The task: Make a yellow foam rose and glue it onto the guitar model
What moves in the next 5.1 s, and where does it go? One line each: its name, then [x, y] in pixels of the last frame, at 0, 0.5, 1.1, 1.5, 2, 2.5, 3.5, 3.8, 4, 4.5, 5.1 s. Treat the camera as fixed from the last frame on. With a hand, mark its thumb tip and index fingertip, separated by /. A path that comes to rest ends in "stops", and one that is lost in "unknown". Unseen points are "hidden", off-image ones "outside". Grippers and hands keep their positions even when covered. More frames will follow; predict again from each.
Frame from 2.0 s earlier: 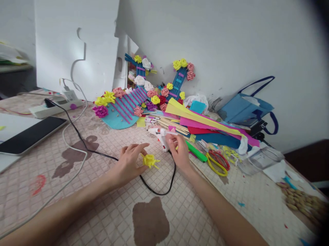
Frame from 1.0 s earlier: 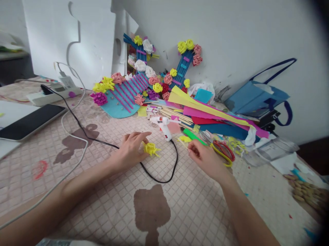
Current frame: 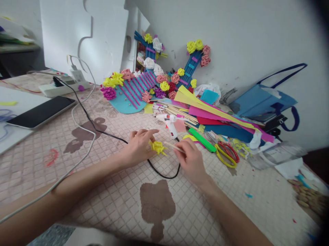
wooden skewer: [178, 149] [187, 145] [182, 147] [179, 147] [179, 148] [178, 148] [176, 154] [169, 154] [167, 154] [169, 154] [204, 142]
left hand: [154, 150]/[160, 133] [153, 149]/[160, 133] [153, 152]/[161, 136] [158, 151]/[161, 136] [157, 152]/[160, 134] [156, 154]/[161, 141] stops
right hand: [176, 148]/[175, 150] [185, 144]/[185, 146] [177, 148]/[177, 148] [179, 147]/[177, 149] [178, 148]/[177, 151] [178, 149]/[177, 152] [170, 154]/[168, 152] [164, 154]/[160, 152] [163, 153]/[159, 152] [167, 152]/[162, 154] [194, 140]/[195, 142]

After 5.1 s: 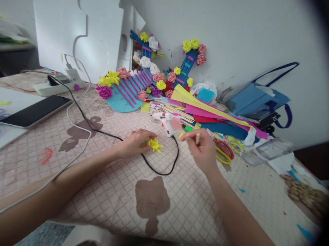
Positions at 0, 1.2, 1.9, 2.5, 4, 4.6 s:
wooden skewer: [197, 139] [175, 144] [170, 149] [170, 148] [170, 149] [170, 152]
right hand: [188, 137]/[188, 139] [170, 146]/[169, 143] [163, 149]/[163, 151] [162, 149]/[163, 148] [164, 149]/[163, 151] [166, 151]/[165, 152]

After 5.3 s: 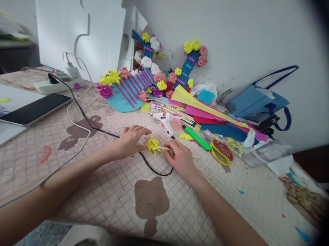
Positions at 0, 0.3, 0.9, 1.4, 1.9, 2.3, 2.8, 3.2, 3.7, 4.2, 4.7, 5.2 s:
left hand: [144, 146]/[150, 135] [146, 146]/[157, 136] [148, 145]/[157, 138] [147, 145]/[157, 138] [147, 150]/[157, 137] [148, 150]/[154, 138] [148, 153]/[153, 136] [151, 149]/[154, 136] [152, 151]/[154, 144] [151, 152]/[152, 149] [151, 152]/[150, 151] [151, 151]/[150, 152]
right hand: [165, 150]/[164, 150] [165, 151]/[163, 151] [162, 150]/[164, 144] [164, 153]/[159, 153] [164, 153]/[160, 154] [164, 153]/[160, 155] [164, 151]/[165, 149] [164, 151]/[163, 153] [164, 152]/[163, 153] [164, 153]/[164, 154] [155, 156]/[159, 150] [161, 151]/[161, 152]

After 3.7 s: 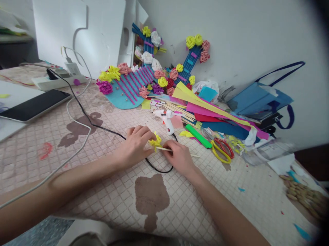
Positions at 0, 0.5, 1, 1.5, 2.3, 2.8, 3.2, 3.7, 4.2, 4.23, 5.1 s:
left hand: [153, 148]/[155, 142] [152, 149]/[153, 146] [151, 149]/[150, 148] [152, 148]/[151, 149] [150, 148]/[150, 151] [152, 150]/[150, 153] [148, 151]/[149, 149] [151, 149]/[150, 153] [149, 148]/[148, 151] [149, 148]/[148, 151] [151, 148]/[152, 148]
right hand: [165, 150]/[164, 150] [165, 150]/[164, 151] [156, 153]/[159, 148] [162, 149]/[162, 150] [166, 147]/[165, 149] [163, 150]/[163, 152] [162, 151]/[159, 151] [160, 153]/[159, 156] [160, 152]/[158, 154] [160, 152]/[158, 154] [161, 150]/[158, 150]

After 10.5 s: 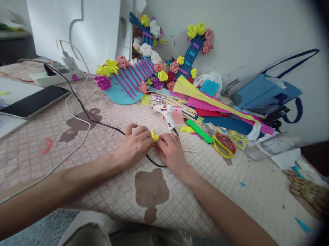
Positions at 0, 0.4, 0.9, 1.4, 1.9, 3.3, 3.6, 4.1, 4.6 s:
white hot glue gun: [167, 112] [167, 112] [167, 112] [167, 112] [167, 112] [167, 112] [166, 112] [184, 124] [191, 134]
wooden skewer: [176, 148] [176, 148] [170, 150] [177, 149] [174, 151] [196, 143] hidden hidden hidden
left hand: [153, 142]/[152, 145] [152, 142]/[151, 145] [150, 138]/[149, 142] [150, 139]/[151, 142] [152, 141]/[152, 143] [150, 139]/[150, 142] [150, 139]/[150, 142] [150, 138]/[150, 140] [149, 135]/[149, 138]
right hand: [158, 145]/[156, 147] [157, 145]/[156, 147] [178, 151]/[178, 154] [190, 154]/[191, 157] [187, 156]/[188, 159] [199, 143]/[201, 145] [169, 126]/[171, 121] [179, 135]/[178, 132] [185, 147]/[186, 153]

